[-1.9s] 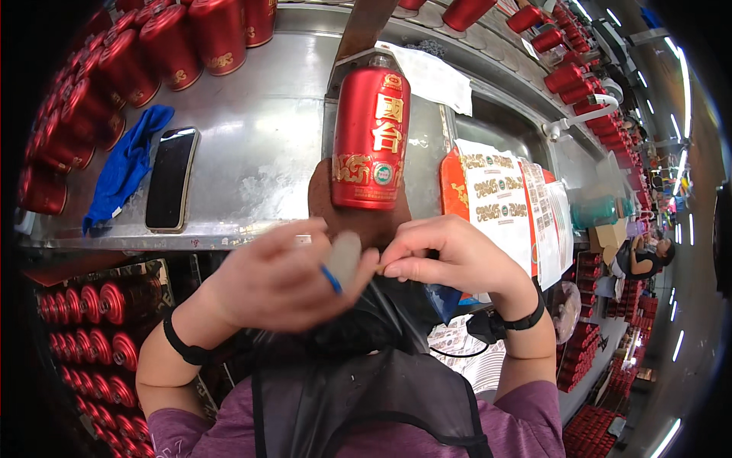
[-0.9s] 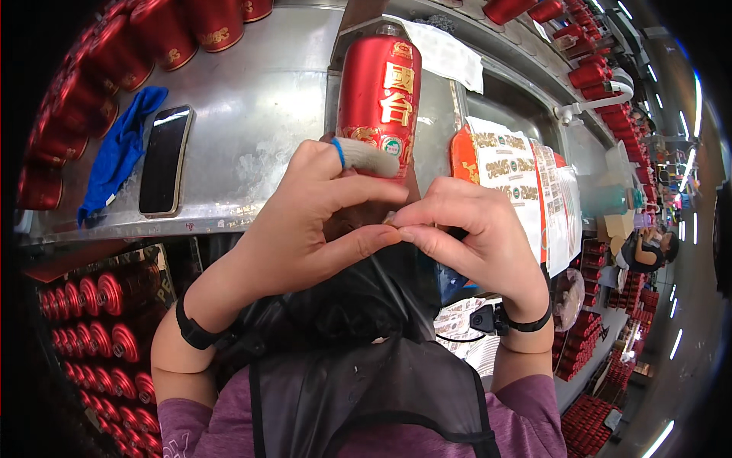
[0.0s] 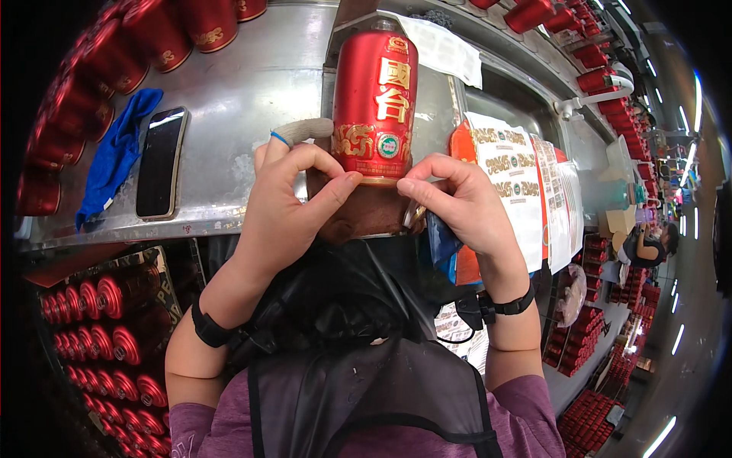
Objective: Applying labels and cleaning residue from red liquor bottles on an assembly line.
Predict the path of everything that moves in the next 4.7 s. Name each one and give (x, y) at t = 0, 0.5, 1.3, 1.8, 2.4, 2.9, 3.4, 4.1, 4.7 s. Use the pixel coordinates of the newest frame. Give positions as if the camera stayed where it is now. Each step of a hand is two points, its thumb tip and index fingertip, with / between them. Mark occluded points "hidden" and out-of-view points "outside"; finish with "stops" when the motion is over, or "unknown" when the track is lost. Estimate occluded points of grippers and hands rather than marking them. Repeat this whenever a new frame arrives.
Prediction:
thin gold strip decal: (382, 181) (382, 181) (392, 181) (397, 180) (390, 182) (404, 184) (409, 214) (378, 184) (368, 183)
blue plastic squeegee: (441, 240) (439, 238) (449, 223) (451, 221) (445, 223) (440, 228) (438, 231) (442, 232) (437, 233)
left hand: (353, 185)/(336, 181) (355, 186)/(336, 182) (365, 191)/(339, 130) (353, 178)/(334, 130) (337, 228)/(349, 195) (359, 229)/(386, 209) (382, 201)/(408, 148) (359, 188)/(347, 106) (355, 225)/(382, 203)
right hand: (403, 186)/(403, 189) (401, 184)/(404, 189) (415, 180)/(418, 188) (422, 179)/(423, 187) (412, 180)/(414, 186) (401, 182)/(404, 190) (399, 183)/(399, 190) (402, 183)/(405, 191) (395, 185)/(401, 193)

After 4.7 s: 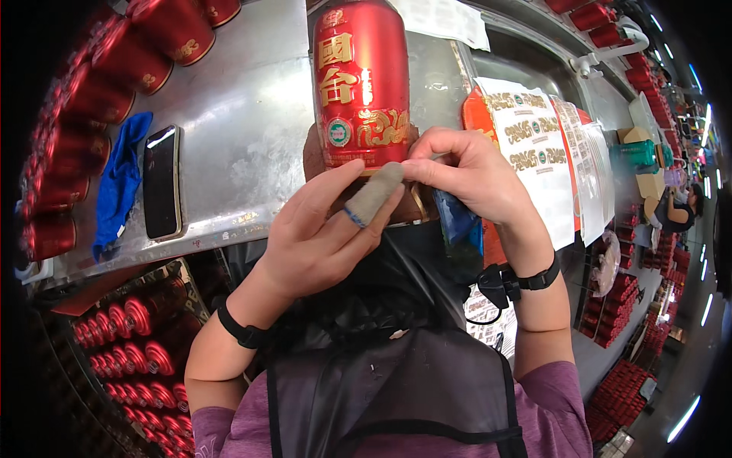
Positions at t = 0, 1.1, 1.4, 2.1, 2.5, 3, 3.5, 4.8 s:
thin gold strip decal: (373, 171) (375, 172) (379, 173) (374, 173) (367, 170) (367, 171) (353, 170) hidden
blue plastic squeegee: (455, 218) (462, 215) (472, 223) (460, 224) (456, 218) (451, 209) (446, 211) (444, 214)
left hand: (364, 217)/(389, 192) (357, 186)/(314, 105) (359, 178)/(351, 105) (350, 178)/(329, 107) (348, 181)/(325, 114) (365, 218)/(391, 191) (373, 194)/(394, 147) (374, 211)/(401, 190)
right hand: (403, 169)/(411, 176) (416, 169)/(425, 173) (424, 174)/(434, 172) (414, 175)/(426, 176) (403, 165)/(416, 169) (396, 165)/(416, 172) (395, 170)/(407, 170) (396, 169)/(404, 171)

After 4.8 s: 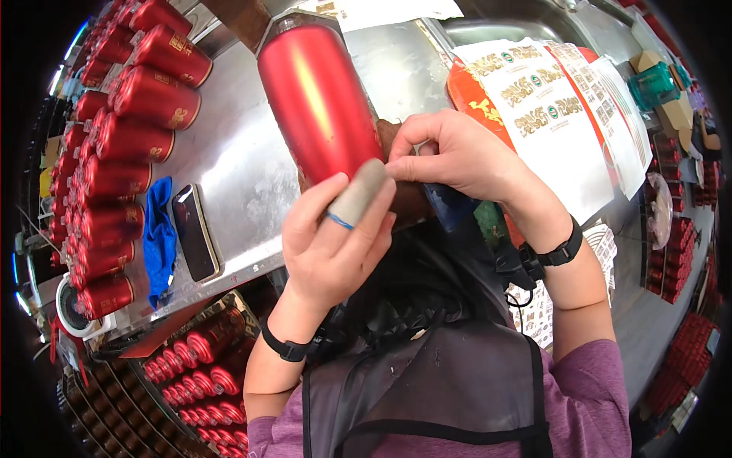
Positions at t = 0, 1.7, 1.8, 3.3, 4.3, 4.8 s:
blue plastic squeegee: (450, 205) (443, 210) (443, 211) (442, 212) (439, 209) (472, 142)
left hand: (379, 218)/(393, 193) (348, 173)/(287, 126) (347, 173)/(287, 126) (352, 184)/(287, 132) (325, 225)/(320, 194) (338, 229)/(354, 206)
right hand: (386, 173)/(398, 172) (382, 164)/(376, 123) (382, 164)/(376, 123) (380, 170)/(377, 128) (381, 169)/(375, 127) (397, 115)/(391, 86)

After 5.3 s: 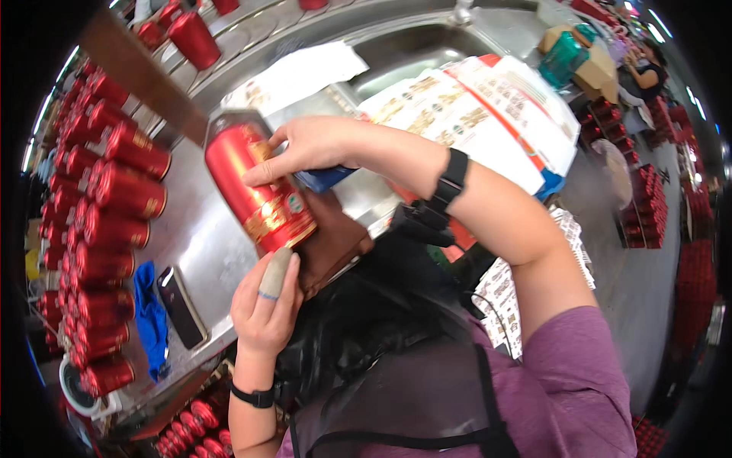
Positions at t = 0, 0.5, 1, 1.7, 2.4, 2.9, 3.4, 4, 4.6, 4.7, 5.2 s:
blue plastic squeegee: (324, 177) (318, 172) (304, 190) (322, 163) (328, 157) (327, 174) (503, 125) hidden hidden hidden (369, 197)
small clear decal with gold text: hidden hidden hidden hidden hidden hidden hidden (543, 138) (487, 144) (469, 146) (307, 185)
left hand: (292, 280)/(295, 259) (290, 274)/(293, 253) (287, 275)/(289, 254) (300, 275)/(300, 253) (298, 278)/(299, 257) (300, 275)/(302, 255) (318, 259)/(321, 228) (266, 263)/(206, 225) (293, 250)/(230, 195) (300, 245)/(228, 190) (314, 241)/(223, 188)
right hand: (252, 196)/(275, 170) (249, 180)/(262, 175) (241, 208)/(258, 173) (257, 174)/(257, 157) (251, 174)/(257, 152) (241, 191)/(250, 156) (470, 96)/(468, 107) (555, 148)/(571, 156) (585, 146)/(586, 148) (591, 130)/(594, 132) (305, 170)/(297, 168)

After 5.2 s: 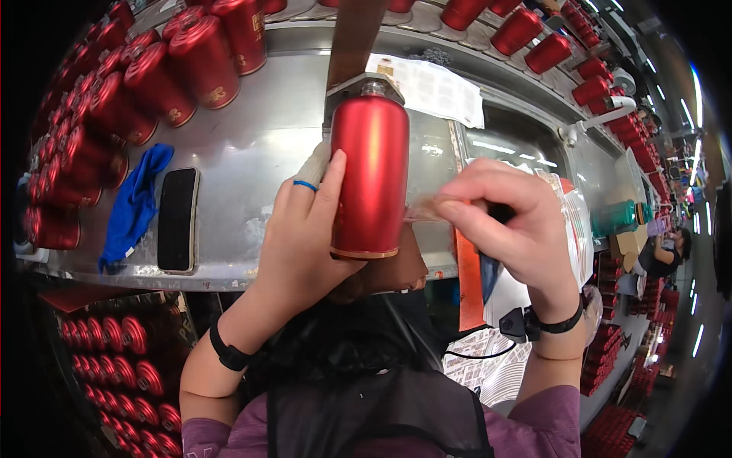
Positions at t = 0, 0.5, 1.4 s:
blue plastic squeegee: (488, 270) (460, 214) (485, 226)
small clear decal with gold text: (422, 211) (400, 165) (408, 171)
left hand: (371, 250)/(330, 146) (365, 169)/(337, 134) (323, 147)/(338, 130)
right hand: (448, 207)/(439, 198) (418, 152)/(410, 150) (434, 167)/(432, 161)

